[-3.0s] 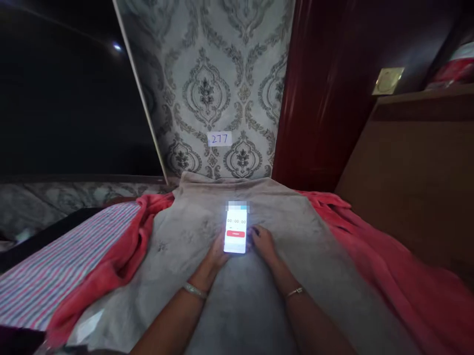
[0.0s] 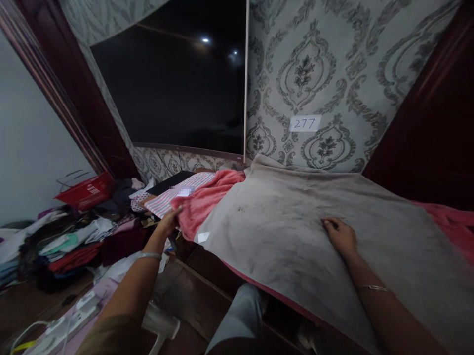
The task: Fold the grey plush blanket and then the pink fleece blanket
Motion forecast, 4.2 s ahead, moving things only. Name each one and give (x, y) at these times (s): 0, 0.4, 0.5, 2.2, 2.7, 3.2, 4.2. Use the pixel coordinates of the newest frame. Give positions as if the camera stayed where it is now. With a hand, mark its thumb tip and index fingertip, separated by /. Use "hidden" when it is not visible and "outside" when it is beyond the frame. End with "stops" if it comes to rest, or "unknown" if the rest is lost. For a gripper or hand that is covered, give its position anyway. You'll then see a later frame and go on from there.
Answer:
pink fleece blanket: (218, 194) (215, 193) (215, 193) (209, 210) (208, 209) (202, 203) (197, 201)
right hand: (325, 221)/(320, 220) (325, 221)/(321, 221) (324, 222)/(320, 221) (324, 222)/(321, 221) (325, 221)/(320, 220) (324, 220)/(319, 219) outside

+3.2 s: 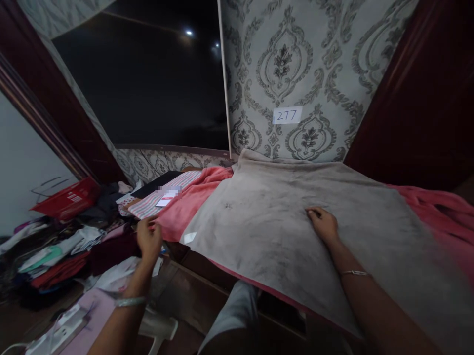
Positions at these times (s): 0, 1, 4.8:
left hand: (179, 215)/(174, 208) (211, 216)/(206, 220) (205, 207)/(202, 209)
right hand: (309, 212)/(304, 211) (441, 284)/(447, 278) outside/(457, 275)

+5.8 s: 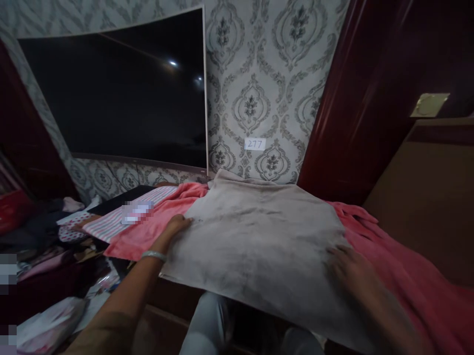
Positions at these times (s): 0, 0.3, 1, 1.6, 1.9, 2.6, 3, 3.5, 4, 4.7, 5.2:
grey plush blanket: (259, 242) (257, 235) (254, 213) (258, 214) (258, 212) (258, 212) (259, 210) stops
pink fleece blanket: (156, 223) (156, 223) (156, 223) (156, 223) (188, 214) (191, 214) (184, 201) (187, 209) (198, 209) stops

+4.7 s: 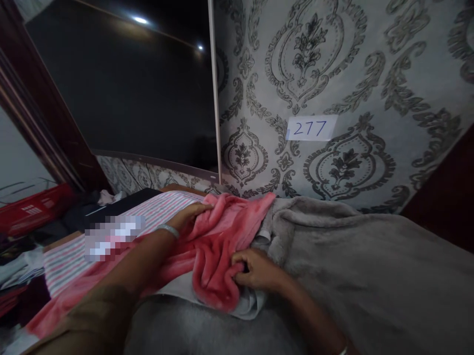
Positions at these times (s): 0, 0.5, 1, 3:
grey plush blanket: (326, 276) (326, 276) (326, 276) (315, 276)
pink fleece blanket: (204, 242) (204, 239) (211, 237) (198, 233)
right hand: (238, 281)/(243, 276) (239, 281)/(243, 276) (239, 281)/(243, 276) (248, 248)/(238, 233)

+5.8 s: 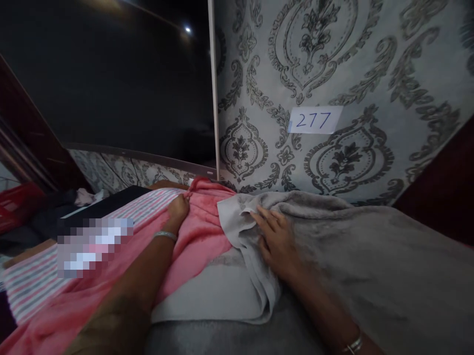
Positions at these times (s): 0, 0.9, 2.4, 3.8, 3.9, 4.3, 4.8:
grey plush blanket: (322, 276) hidden (291, 304) (309, 317) (310, 316) (310, 317) (310, 313)
pink fleece blanket: (189, 242) (204, 232) (175, 246) hidden hidden (178, 235) hidden
left hand: (188, 198)/(186, 200) (190, 190)/(189, 190) (153, 223)/(155, 223) unknown

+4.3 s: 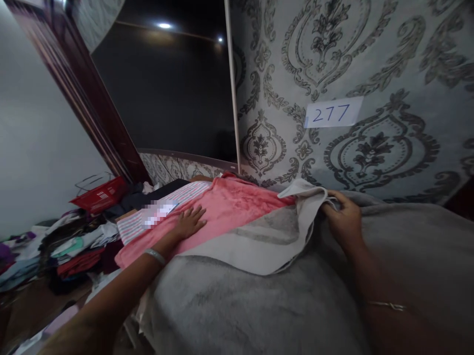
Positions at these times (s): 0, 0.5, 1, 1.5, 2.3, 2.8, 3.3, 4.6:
grey plush blanket: (304, 281) (304, 278) (297, 288) (298, 310) (298, 246) (293, 242) (286, 237) hidden
pink fleece blanket: (207, 212) hidden hidden hidden hidden hidden hidden outside
left hand: (205, 221)/(206, 212) (225, 261)/(236, 243) (213, 221)/(214, 225) (220, 222)/(213, 211) (357, 223)/(375, 230) (345, 198)/(355, 204) unknown
right hand: (319, 200)/(317, 195) (319, 186)/(320, 180) (282, 205)/(280, 190) outside outside unknown

